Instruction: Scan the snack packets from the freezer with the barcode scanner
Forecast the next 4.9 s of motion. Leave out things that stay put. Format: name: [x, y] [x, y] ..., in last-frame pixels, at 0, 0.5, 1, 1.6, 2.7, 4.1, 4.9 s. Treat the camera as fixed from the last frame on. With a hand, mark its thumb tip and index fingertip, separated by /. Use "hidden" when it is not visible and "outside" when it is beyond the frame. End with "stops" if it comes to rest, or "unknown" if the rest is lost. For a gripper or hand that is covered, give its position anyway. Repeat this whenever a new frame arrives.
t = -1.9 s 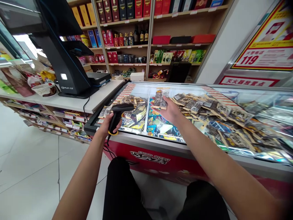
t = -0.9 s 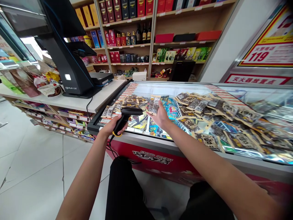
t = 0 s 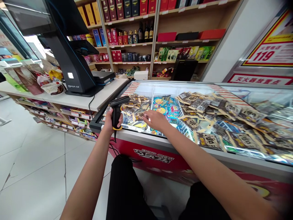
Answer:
black barcode scanner: [117, 109] [116, 108] [118, 109] [121, 110] [123, 113] [120, 110] [127, 113]
brown snack packet: hidden [191, 121] [191, 121] [174, 97] [162, 102] hidden hidden
brown snack packet: hidden hidden hidden hidden hidden [180, 109] [160, 104]
left hand: [113, 107]/[123, 111] [113, 107]/[122, 110] [114, 108]/[122, 111] [118, 109]/[126, 114] [120, 111]/[128, 117] [117, 109]/[125, 112] [122, 113]/[130, 119]
right hand: [141, 117]/[143, 118] [139, 123]/[137, 117] [183, 128]/[188, 121] [179, 91]/[172, 94] [163, 98]/[159, 94] [176, 111]/[187, 108] [159, 101]/[160, 99]

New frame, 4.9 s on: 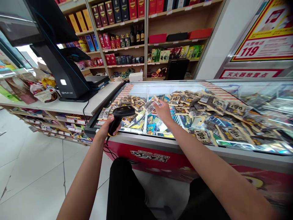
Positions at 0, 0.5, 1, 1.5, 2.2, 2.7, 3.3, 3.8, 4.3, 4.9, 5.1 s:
black barcode scanner: [119, 116] [122, 119] [122, 119] [116, 115] [112, 114] [117, 115] [132, 113] [136, 118] [136, 119] [126, 112] [121, 110]
brown snack packet: [152, 105] [152, 106] [153, 106] [155, 102] [138, 114] hidden hidden hidden hidden hidden hidden
brown snack packet: [202, 136] [202, 136] [202, 136] [202, 136] [202, 136] [205, 138] [181, 118] [165, 106] [163, 109] [156, 109] [142, 118]
left hand: [114, 117]/[123, 121] [116, 118]/[124, 124] [116, 118]/[124, 125] [112, 115]/[121, 119] [109, 113]/[119, 114] [113, 114]/[121, 117] [128, 111]/[136, 115] [132, 117]/[136, 126] [132, 117]/[139, 126] [123, 112]/[133, 115] [118, 111]/[128, 112]
right hand: [150, 102]/[152, 100] [150, 103]/[153, 100] [152, 102]/[154, 100] [152, 102]/[153, 101] [142, 119]/[141, 110] [198, 142]/[190, 130] unknown

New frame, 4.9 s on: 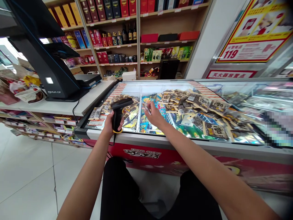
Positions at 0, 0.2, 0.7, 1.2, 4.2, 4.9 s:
brown snack packet: [147, 108] [135, 116] stops
brown snack packet: hidden [166, 97] [166, 97] [165, 98] [154, 104] [133, 100]
left hand: [115, 111]/[125, 114] [109, 110]/[120, 111] [112, 110]/[122, 112] [116, 110]/[124, 114] [115, 111]/[125, 114] [111, 108]/[120, 111]
right hand: [142, 110]/[144, 108] [138, 119]/[136, 116] [137, 119]/[136, 107] [158, 100]/[166, 95] [148, 102]/[149, 101] [136, 100]/[135, 100]

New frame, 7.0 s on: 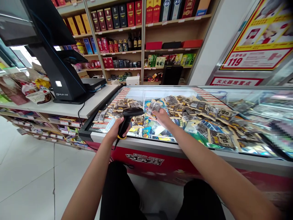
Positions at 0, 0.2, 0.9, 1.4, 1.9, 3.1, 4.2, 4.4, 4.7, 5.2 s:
black barcode scanner: [128, 118] [128, 117] [127, 117] [119, 112] [119, 111] [124, 114] [127, 116] [120, 113] [115, 111] [113, 110]
brown snack packet: hidden [153, 109] [151, 109] [143, 98] hidden hidden hidden hidden hidden hidden
brown snack packet: hidden hidden hidden hidden hidden [153, 107] [150, 110] [150, 107] [143, 98] hidden
left hand: [124, 117]/[130, 125] [124, 117]/[130, 124] [122, 116]/[131, 121] [114, 110]/[123, 114] [116, 111]/[124, 114] [120, 114]/[128, 118] [123, 116]/[130, 120] [117, 113]/[126, 117] [111, 110]/[121, 114] [110, 109]/[119, 114]

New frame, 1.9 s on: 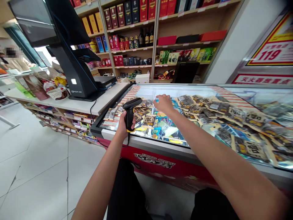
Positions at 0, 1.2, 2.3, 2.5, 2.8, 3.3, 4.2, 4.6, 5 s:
black barcode scanner: [130, 111] [135, 114] [139, 116] [132, 112] [127, 110] [125, 109] [128, 111] [129, 111] [133, 112]
brown snack packet: hidden [166, 107] [163, 110] [163, 107] [155, 97] hidden hidden hidden hidden
brown snack packet: hidden hidden hidden hidden hidden hidden [178, 103] [177, 98] [170, 104]
left hand: [127, 110]/[135, 114] [131, 113]/[139, 118] [135, 115]/[142, 120] [129, 112]/[137, 116] [123, 109]/[131, 113] [121, 108]/[130, 113] [125, 109]/[133, 113] [126, 110]/[135, 113] [129, 113]/[137, 116]
right hand: [154, 101]/[157, 98] [169, 98]/[167, 103] [166, 104]/[162, 104] [167, 103]/[163, 103] [156, 100]/[152, 98] unknown

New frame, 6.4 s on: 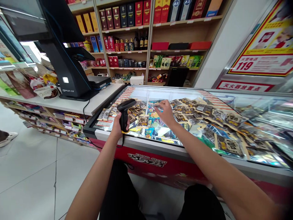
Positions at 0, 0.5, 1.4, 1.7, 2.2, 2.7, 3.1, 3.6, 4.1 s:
black barcode scanner: [125, 112] [121, 111] [125, 113] [126, 112] [127, 113] [127, 113] [128, 114] [131, 116] [136, 120]
brown snack packet: [157, 106] [137, 103] hidden hidden hidden hidden hidden hidden hidden
brown snack packet: hidden hidden [176, 105] [172, 100] [163, 107] [165, 109] [162, 111] [161, 109] [162, 108]
left hand: [121, 111]/[128, 116] [118, 109]/[126, 114] [123, 111]/[128, 118] [123, 111]/[128, 118] [124, 111]/[130, 117] [124, 113]/[130, 118] [125, 113]/[131, 118] [128, 115]/[134, 121] [133, 118]/[138, 125]
right hand: [154, 107]/[154, 105] [137, 104]/[134, 101] [174, 108]/[175, 105] [170, 99]/[173, 98] [162, 104]/[164, 106] [167, 102]/[163, 108] [160, 106]/[161, 109] [162, 105]/[164, 103] [162, 106]/[164, 101]

